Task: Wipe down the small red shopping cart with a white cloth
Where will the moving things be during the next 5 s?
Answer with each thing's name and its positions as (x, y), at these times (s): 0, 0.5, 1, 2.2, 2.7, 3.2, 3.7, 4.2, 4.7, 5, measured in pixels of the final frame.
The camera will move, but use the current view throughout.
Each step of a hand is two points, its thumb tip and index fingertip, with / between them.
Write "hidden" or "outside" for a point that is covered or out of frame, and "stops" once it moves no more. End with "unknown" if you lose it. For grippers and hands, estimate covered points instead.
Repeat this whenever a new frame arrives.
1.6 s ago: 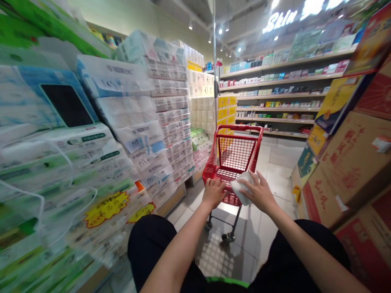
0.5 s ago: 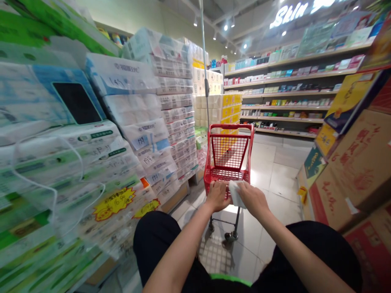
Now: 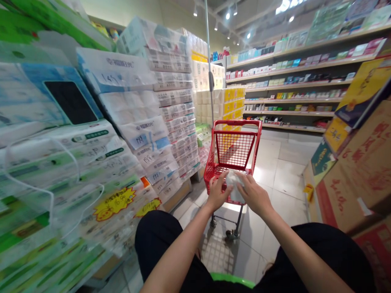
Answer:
small red shopping cart: (232, 165) (234, 161) (239, 161) (244, 162) (246, 160) stops
white cloth: (235, 184) (237, 185) (250, 186) (235, 180) (253, 182) (238, 177) (260, 183) (235, 178) (259, 181) (256, 180)
left hand: (229, 186)/(228, 173) (230, 184)/(235, 177) (255, 188)/(250, 181) (233, 184)/(232, 177) (253, 186)/(251, 180) (237, 180)/(234, 176) (263, 186)/(257, 181) (233, 182)/(233, 176) (261, 185)/(256, 177) (255, 185)/(252, 176)
right hand: (240, 184)/(237, 175) (249, 178)/(241, 175) (256, 176)/(247, 175) (252, 187)/(254, 182) (256, 186)/(254, 179) (254, 185)/(258, 182) (260, 186)/(259, 180) (256, 186)/(260, 182) (259, 185)/(257, 178) (263, 182)/(261, 171)

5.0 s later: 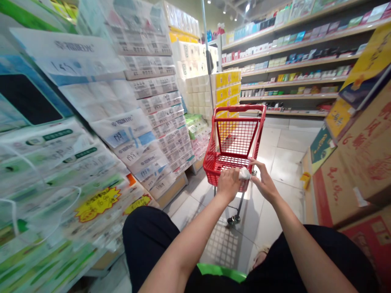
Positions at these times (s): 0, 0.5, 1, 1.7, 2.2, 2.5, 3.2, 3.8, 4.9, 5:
small red shopping cart: (234, 154) (233, 153) (235, 154) (233, 158) (233, 158) (232, 157) (232, 158) (231, 158) (227, 157) (227, 157)
white cloth: (244, 174) (229, 177) (221, 176) (253, 173) (253, 161) (252, 174) (255, 175) (240, 179) (245, 175) (243, 175)
left hand: (242, 179)/(239, 170) (227, 184)/(223, 166) (217, 179)/(218, 173) (222, 183)/(218, 176) (223, 182)/(218, 175) (224, 182)/(219, 175) (226, 183)/(221, 177) (227, 184)/(221, 178) (221, 181)/(217, 174) (221, 181)/(217, 175)
right hand: (249, 176)/(247, 165) (229, 179)/(231, 171) (220, 180)/(221, 173) (258, 175)/(248, 169) (257, 162)/(252, 156) (258, 181)/(252, 171) (253, 185)/(249, 172) (245, 185)/(239, 171) (253, 185)/(245, 172) (247, 184)/(241, 172)

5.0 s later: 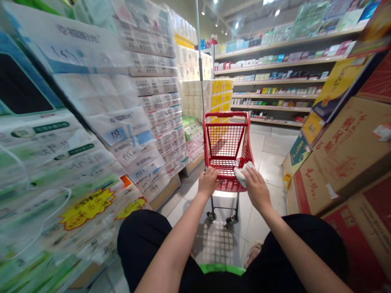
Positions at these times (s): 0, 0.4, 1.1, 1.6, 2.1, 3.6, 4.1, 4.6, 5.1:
small red shopping cart: (227, 158) (224, 157) (219, 157) (218, 158) (221, 158) (218, 158) stops
white cloth: (243, 174) (226, 174) (226, 181) (218, 179) (226, 182) (222, 169) (233, 176) (216, 162) (234, 174)
left hand: (222, 181)/(218, 174) (220, 182)/(218, 174) (220, 176)/(224, 174) (216, 182)/(222, 177) (225, 184)/(226, 179) (224, 174)/(229, 168) (234, 178)/(236, 172) (221, 166)/(222, 162) (236, 179)/(237, 173)
right hand: (248, 182)/(242, 171) (226, 184)/(225, 171) (234, 182)/(231, 171) (241, 182)/(237, 168) (230, 186)/(229, 173) (235, 184)/(238, 181) (238, 183)/(242, 180) stops

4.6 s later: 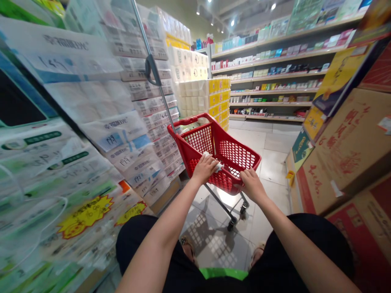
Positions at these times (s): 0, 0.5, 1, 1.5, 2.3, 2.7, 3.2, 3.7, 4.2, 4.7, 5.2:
white cloth: (214, 163) (233, 175) (210, 160) (231, 174) (232, 174) (213, 162) (233, 177) (210, 160) (232, 177) (204, 157) (231, 174)
left hand: (219, 167)/(220, 163) (234, 180)/(236, 174) (214, 164)/(216, 160) (231, 179)/(236, 173) (238, 183)/(241, 175) (217, 166)/(219, 161) (235, 182)/(239, 176) (212, 166)/(216, 161) (231, 183)/(237, 177) (206, 162)/(209, 157) (235, 185)/(238, 176)

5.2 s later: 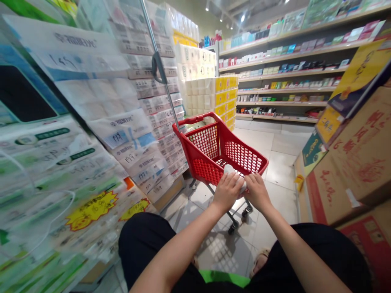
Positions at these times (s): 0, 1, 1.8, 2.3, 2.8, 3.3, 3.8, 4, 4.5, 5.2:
white cloth: (235, 177) (236, 178) (223, 169) (223, 169) (226, 170) (223, 168) (226, 170) (233, 174) (226, 172) (253, 172)
left hand: (239, 188)/(243, 179) (240, 192)/(245, 180) (224, 179)/(231, 170) (219, 174)/(227, 167) (228, 181)/(233, 171) (221, 173)/(227, 167) (227, 178)/(232, 170) (236, 187)/(240, 173) (225, 169)/(227, 161) (235, 176)/(227, 169)
right hand: (243, 188)/(242, 184) (245, 188)/(243, 184) (240, 187)/(243, 183) (240, 187)/(243, 183) (241, 187)/(243, 183) (240, 187)/(243, 183) (240, 187)/(243, 183) (243, 188)/(243, 178) (228, 178)/(226, 166) (259, 175)/(252, 169)

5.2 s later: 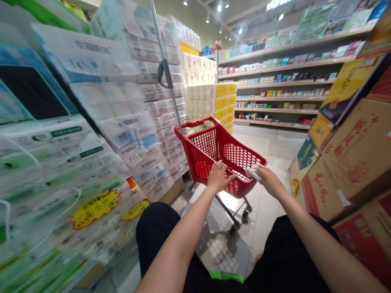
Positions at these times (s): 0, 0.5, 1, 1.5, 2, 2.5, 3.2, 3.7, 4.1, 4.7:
white cloth: (253, 173) (249, 180) (258, 163) (248, 176) (255, 169) (253, 172) (252, 173) (245, 179) (261, 163) (244, 177)
right hand: (258, 176)/(252, 170) (246, 183)/(242, 180) (259, 170)/(254, 167) (250, 184)/(244, 178) (252, 180)/(247, 173) (256, 173)/(251, 171) (253, 179)/(250, 174) (246, 185)/(243, 181) (265, 168)/(262, 165) (246, 185)/(243, 176)

